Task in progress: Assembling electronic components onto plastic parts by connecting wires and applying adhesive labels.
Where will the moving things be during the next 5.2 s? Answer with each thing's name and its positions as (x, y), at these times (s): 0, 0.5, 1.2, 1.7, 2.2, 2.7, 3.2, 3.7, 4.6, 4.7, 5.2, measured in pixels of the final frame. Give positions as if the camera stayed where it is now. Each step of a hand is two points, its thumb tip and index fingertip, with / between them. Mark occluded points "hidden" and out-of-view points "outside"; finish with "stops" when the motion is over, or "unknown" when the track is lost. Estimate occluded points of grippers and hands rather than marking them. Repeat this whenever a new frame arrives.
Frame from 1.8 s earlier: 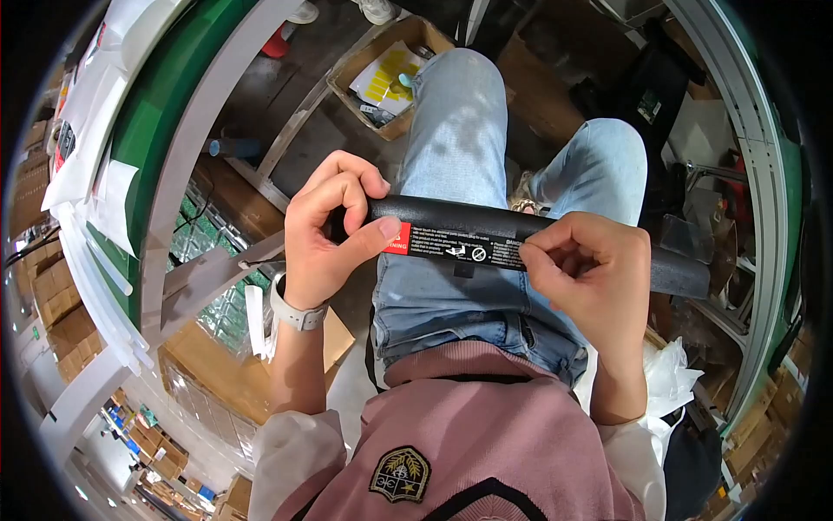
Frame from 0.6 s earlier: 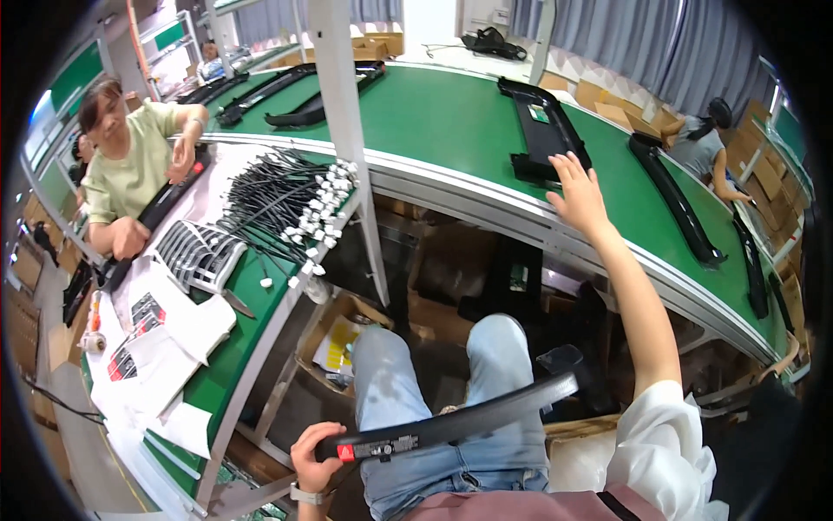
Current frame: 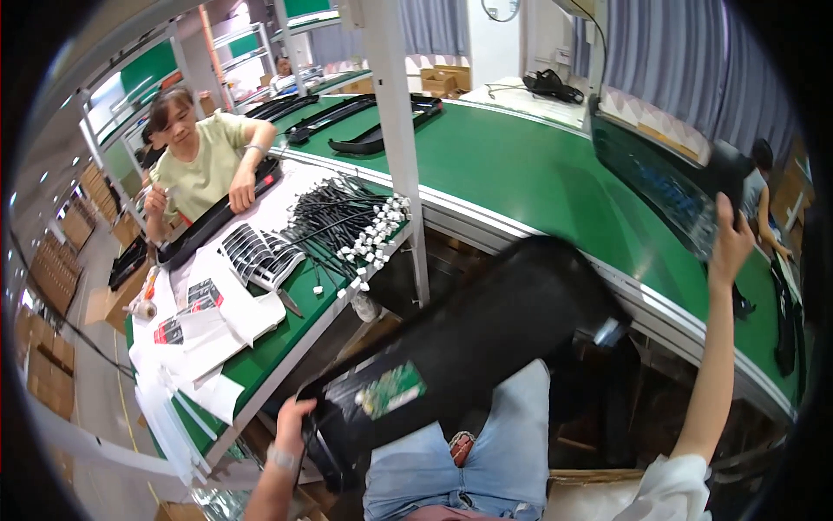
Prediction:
black plastic panel with circuit board: (462, 352) (585, 206) (563, 192) stops
black plastic panel with circuit board: (661, 185) (738, 183) (473, 343) (456, 431) (417, 427) (432, 434) (432, 434) (432, 434) (457, 433) stops
black cable with white connectors: hidden hidden hidden hidden (356, 212) (355, 160) (297, 341) (380, 416) (353, 424) (349, 423) (342, 401)
left hand: (312, 403)/(316, 394) (543, 190)/(548, 213) (490, 395)/(490, 363) (477, 455)/(493, 463) (427, 455)/(444, 451) (350, 364)/(358, 358) (283, 320)/(308, 319) (389, 423)/(385, 427) (392, 433)/(391, 427) stops
right hand: (720, 197)/(722, 203) (754, 329)/(778, 324) (649, 421)/(654, 411) (462, 309)/(453, 300) (367, 198)/(365, 195) (363, 165)/(367, 157) (364, 339)/(364, 331) (405, 416)/(412, 408) (427, 433)/(436, 429) (438, 431)/(446, 424) (437, 431)/(440, 421)

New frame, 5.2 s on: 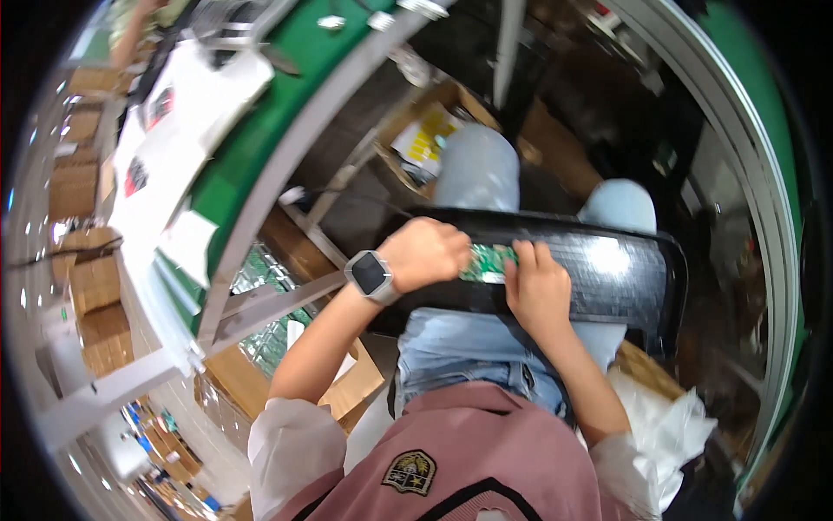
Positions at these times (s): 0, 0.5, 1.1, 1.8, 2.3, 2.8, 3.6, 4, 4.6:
black and red warning label: hidden hidden (225, 15) (405, 266) (411, 273) (593, 100) (397, 342) (464, 359) (525, 269)
white label backing strip: hidden hidden (195, 23) (238, 366) (284, 371) (342, 386) (319, 386) (319, 386) hidden
left hand: (452, 261)/(449, 256) (427, 223)/(424, 210) (211, 87)/(201, 71) (368, 274)/(388, 258) (371, 285)/(395, 264) (367, 365)/(356, 323) (335, 341)/(363, 337) (426, 366)/(424, 364) (444, 217)/(437, 188)
right hand: (512, 263)/(520, 250) (524, 261)/(532, 244) (499, 237)/(480, 217) (438, 274)/(441, 267) (440, 287)/(433, 269) (663, 74)/(641, 68) (418, 378)/(416, 388) (489, 354)/(518, 315) (576, 309)/(589, 309)

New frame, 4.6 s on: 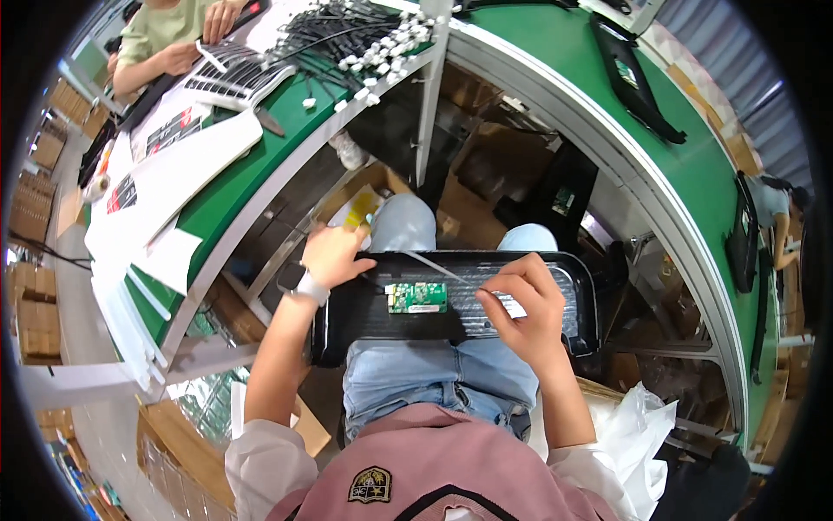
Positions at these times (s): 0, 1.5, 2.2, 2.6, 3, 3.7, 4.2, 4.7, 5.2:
black plastic panel with circuit board: (453, 300) (450, 299) (454, 300) (450, 299) (445, 302) (443, 301) (476, 300) (468, 295) (417, 226)
black plastic panel with circuit board: (631, 78) (631, 78) (631, 78) (631, 78) (631, 78) (631, 78) (631, 78) (631, 78) (578, 4)
black and red warning label: (436, 267) (416, 291) (395, 301) (397, 301) (398, 305) (396, 305) (392, 300) (388, 294) hidden
left hand: (373, 259)/(367, 237) (365, 309)/(362, 281) (358, 290)/(343, 301) (359, 290)/(346, 301) (361, 294)/(347, 305) (359, 292)/(331, 299) (355, 285)/(342, 283) (334, 285)/(347, 266) (273, 337)/(276, 316)
right hand: (483, 294)/(491, 288) (456, 311)/(469, 309) (445, 302)/(459, 311) (444, 303)/(458, 311) (444, 306)/(460, 314) (442, 306)/(457, 312) (394, 342)/(374, 294) (565, 114)/(571, 91) (568, 41)/(589, 44)

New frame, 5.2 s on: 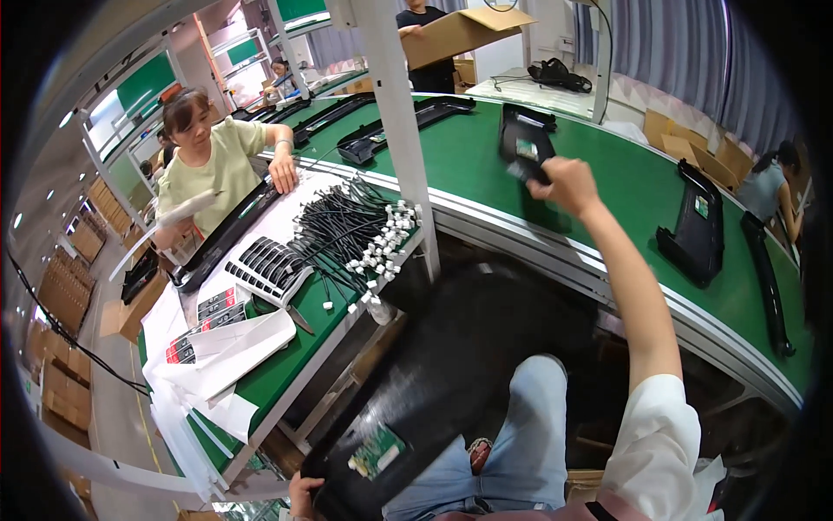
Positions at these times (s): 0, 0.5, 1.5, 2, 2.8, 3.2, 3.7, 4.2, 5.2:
black plastic panel with circuit board: (436, 384) (535, 187) (430, 167) stops
black plastic panel with circuit board: (526, 143) (741, 141) (507, 403) (451, 455) (442, 457) (442, 457) (442, 457) (461, 454) (466, 457)
black cable with white connectors: hidden hidden hidden (325, 252) (406, 198) (391, 375) (430, 431) (337, 477) (345, 455)
left hand: (318, 479)/(320, 463) (480, 192)/(493, 195) (433, 409)/(468, 387) (425, 429)/(425, 417) (338, 332)/(331, 305) (416, 389)/(398, 356) (432, 440)/(441, 405) (399, 475)/(400, 464) (344, 424)/(344, 412)
right hand: (530, 182)/(550, 174) (727, 208)/(753, 217) outside/(458, 514) (337, 252)/(326, 245) (418, 192)/(401, 187) (373, 370)/(361, 343) (441, 431)/(453, 432) (422, 475)/(432, 476) (459, 457)/(457, 441)

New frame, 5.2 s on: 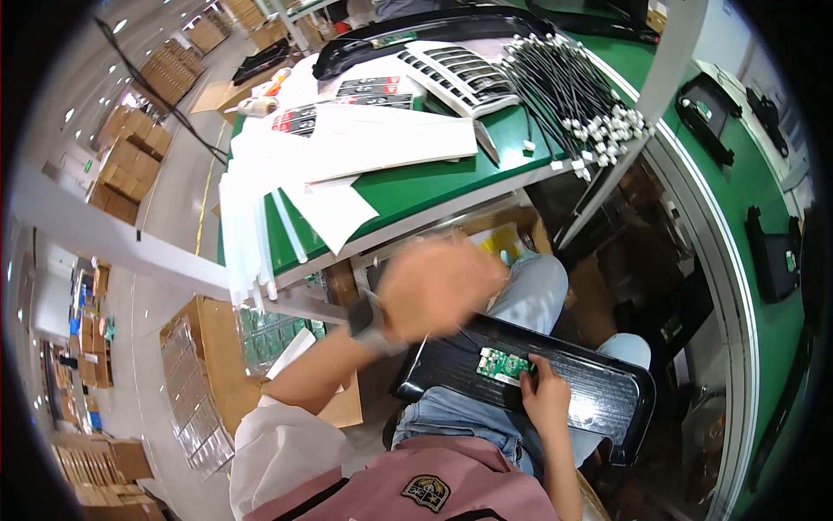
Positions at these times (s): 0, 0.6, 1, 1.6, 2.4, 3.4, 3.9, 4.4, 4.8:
black plastic panel with circuit board: (527, 380) (523, 375) (531, 378) (531, 378) (531, 378) (541, 371) (546, 369) (535, 372) (538, 372)
sheet of warning labels: (397, 141) (393, 139) (467, 143) (516, 196) (441, 120) (385, 140) stops
black and red warning label: hidden hidden (530, 98) (562, 150) (514, 229) (630, 347) (512, 357) (502, 354) (503, 359)
left hand: (468, 282)/(480, 268) (353, 160)/(345, 155) (428, 172)/(433, 156) (484, 217)/(501, 210) (425, 113)/(435, 114) (491, 334)/(492, 324) (468, 308)/(478, 305) (468, 331)/(457, 333) (467, 335)/(463, 326)
right hand: (524, 376)/(533, 359) (530, 362)/(534, 350) (489, 223)/(487, 191) (511, 234)/(527, 221) (571, 263)/(584, 263) (619, 417)/(636, 397) (562, 392)/(569, 390) (541, 377)/(549, 379) (540, 379)/(548, 381)

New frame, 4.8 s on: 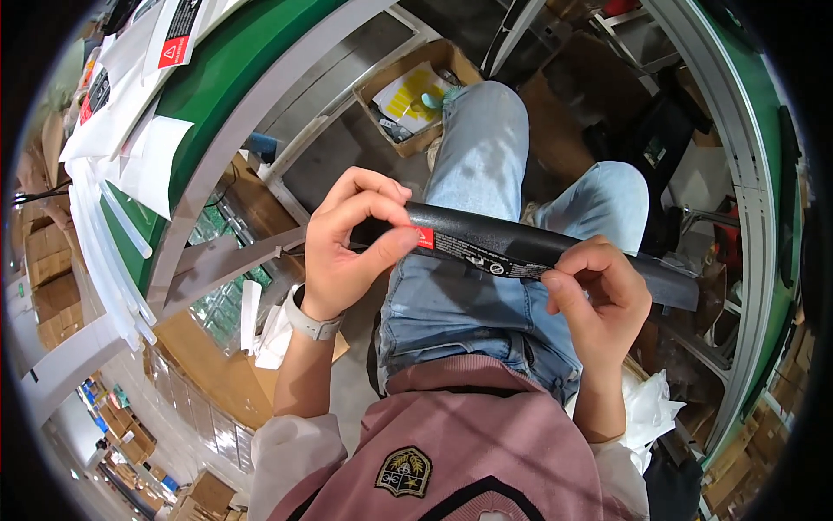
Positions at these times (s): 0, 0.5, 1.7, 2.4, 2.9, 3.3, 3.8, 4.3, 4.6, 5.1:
black plastic panel with circuit board: (527, 245) (525, 253) (519, 258) (553, 230) (505, 211) (573, 67) hidden hidden hidden hidden
black and red warning label: (479, 255) (465, 260) (454, 259) (451, 209) hidden hidden hidden hidden hidden hidden
left hand: (413, 235)/(401, 223) (411, 232)/(389, 239) (407, 235)/(359, 247) (412, 229)/(403, 183) (340, 225)/(350, 183) (322, 195)/(330, 135) outside unknown
right hand: (544, 272)/(557, 273) (528, 270)/(543, 275) (517, 270)/(534, 272) (629, 221)/(637, 183) unknown

